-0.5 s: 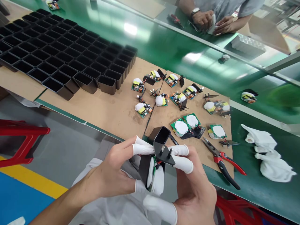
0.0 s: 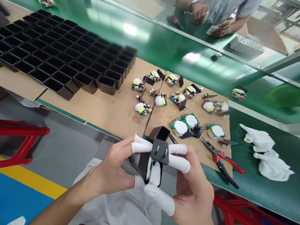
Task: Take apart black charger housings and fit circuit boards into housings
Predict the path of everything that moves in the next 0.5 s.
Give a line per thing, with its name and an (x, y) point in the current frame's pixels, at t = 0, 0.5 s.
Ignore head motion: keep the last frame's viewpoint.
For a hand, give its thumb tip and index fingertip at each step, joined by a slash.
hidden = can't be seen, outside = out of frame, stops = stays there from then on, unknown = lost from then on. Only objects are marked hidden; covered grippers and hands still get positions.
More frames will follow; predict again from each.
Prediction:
black charger housing: (144, 165) (145, 172)
circuit board with black plug cover: (157, 163) (163, 172)
left hand: (147, 173)/(157, 153) (143, 169)/(162, 158)
right hand: (148, 179)/(157, 157) (149, 188)/(164, 169)

